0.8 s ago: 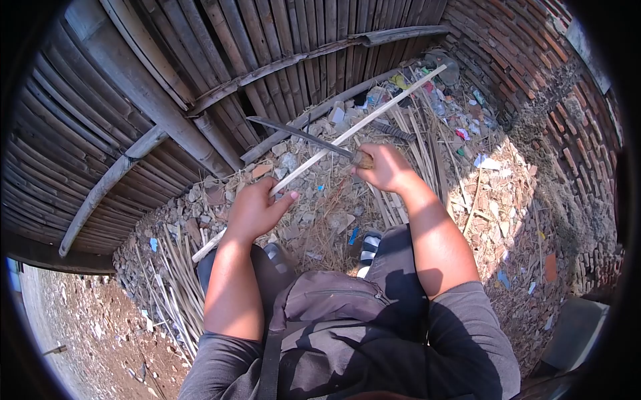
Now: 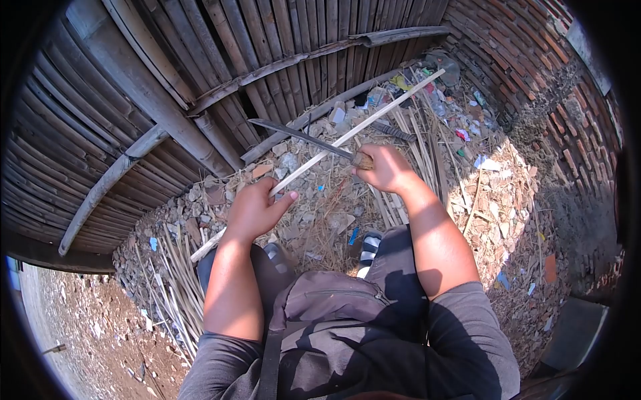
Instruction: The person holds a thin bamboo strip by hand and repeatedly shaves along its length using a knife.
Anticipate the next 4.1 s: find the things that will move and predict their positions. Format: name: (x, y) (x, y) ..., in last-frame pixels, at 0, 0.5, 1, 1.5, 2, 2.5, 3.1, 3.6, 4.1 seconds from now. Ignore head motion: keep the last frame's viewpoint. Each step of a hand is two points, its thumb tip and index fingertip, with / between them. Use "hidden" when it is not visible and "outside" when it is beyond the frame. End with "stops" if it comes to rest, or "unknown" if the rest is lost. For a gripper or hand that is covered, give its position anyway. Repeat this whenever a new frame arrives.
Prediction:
long knife with wooden handle: (312, 140) (314, 136) (313, 136) (328, 123) (337, 115) (303, 146) (303, 147) (328, 122) (305, 150)
right hand: (355, 173)/(361, 155) (356, 170)/(362, 154) (354, 169)/(361, 155) (363, 161)/(372, 149) (369, 157)/(377, 145) (350, 173)/(355, 158) (348, 174)/(356, 158) (364, 162)/(372, 149) (348, 177)/(355, 163)

